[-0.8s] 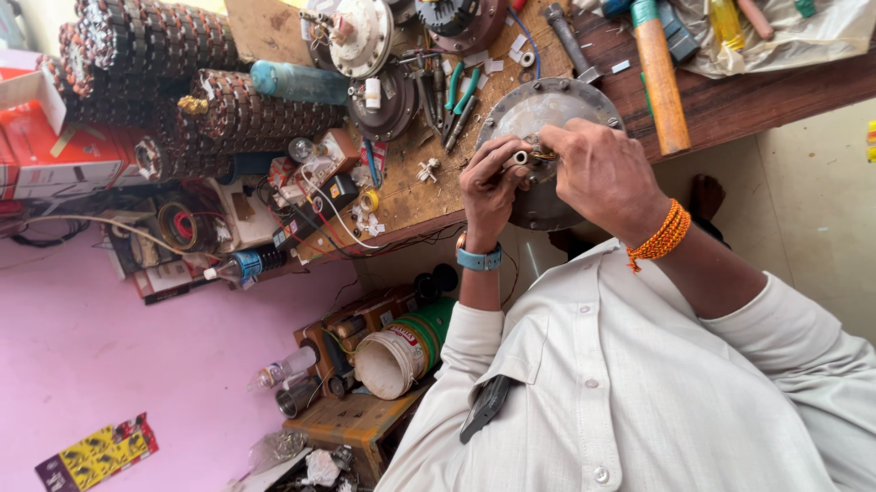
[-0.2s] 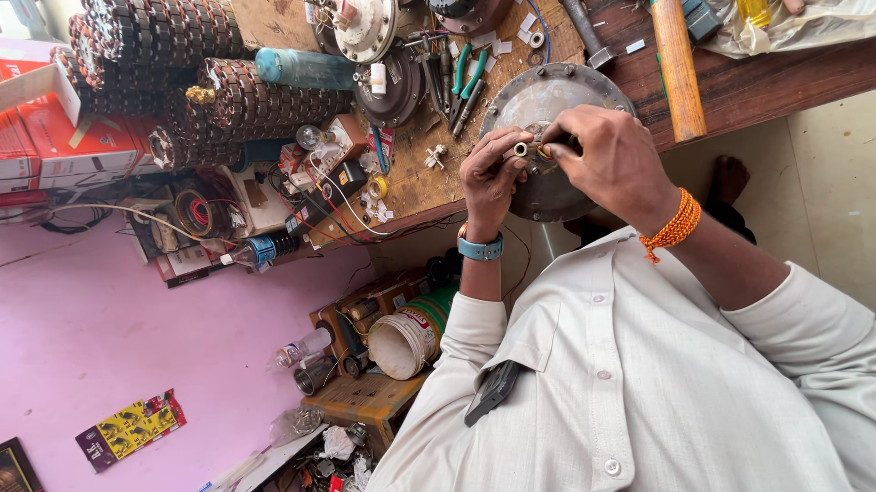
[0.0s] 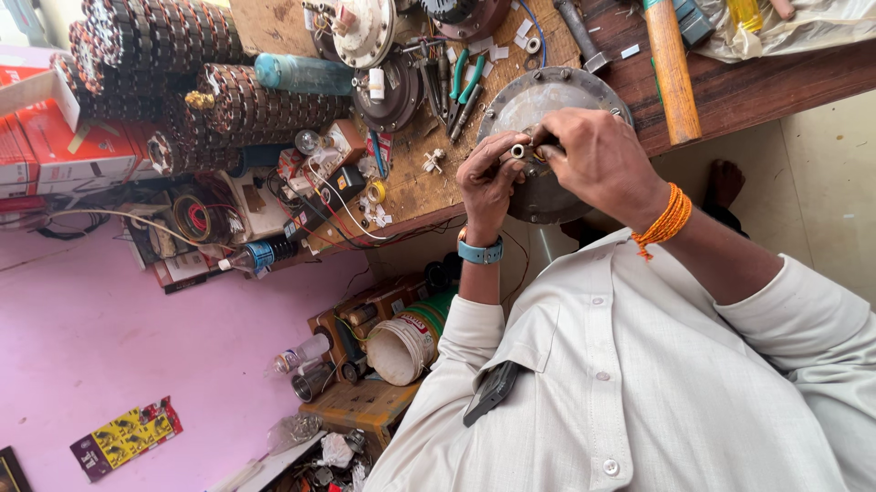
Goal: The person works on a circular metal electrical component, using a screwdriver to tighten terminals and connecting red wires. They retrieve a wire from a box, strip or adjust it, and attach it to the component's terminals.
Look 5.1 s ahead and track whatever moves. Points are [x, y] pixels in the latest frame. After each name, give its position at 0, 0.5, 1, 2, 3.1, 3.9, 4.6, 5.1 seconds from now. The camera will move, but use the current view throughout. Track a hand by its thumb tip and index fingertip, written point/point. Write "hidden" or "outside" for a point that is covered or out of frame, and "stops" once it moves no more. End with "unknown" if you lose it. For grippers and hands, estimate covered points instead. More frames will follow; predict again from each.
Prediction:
left hand: [523, 158]/[519, 137] [558, 163]/[530, 130] [567, 153]/[538, 130] [564, 151]/[533, 125] [557, 139]/[536, 132] [555, 154]/[534, 134] [550, 145]/[524, 128] [549, 146]/[537, 132]
right hand: [543, 149]/[543, 135] [546, 149]/[522, 63] [572, 139]/[568, 128] [563, 135]/[567, 128] [613, 88]/[603, 99] [707, 57]/[692, 77] [756, 60]/[741, 80] [767, 62]/[749, 83]

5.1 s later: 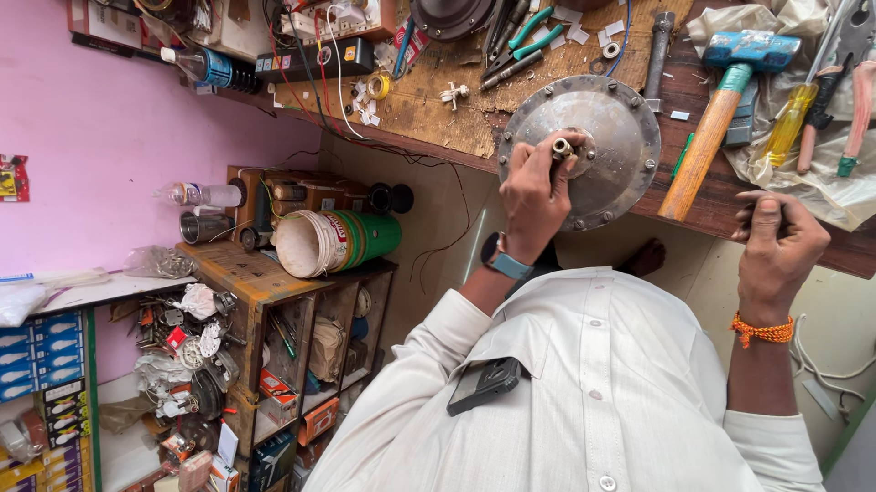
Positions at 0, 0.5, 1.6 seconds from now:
left hand: [575, 155]/[575, 135] [575, 154]/[566, 119] [568, 155]/[573, 124]
right hand: [766, 197]/[742, 204] [786, 198]/[756, 206] [845, 217]/[819, 232]

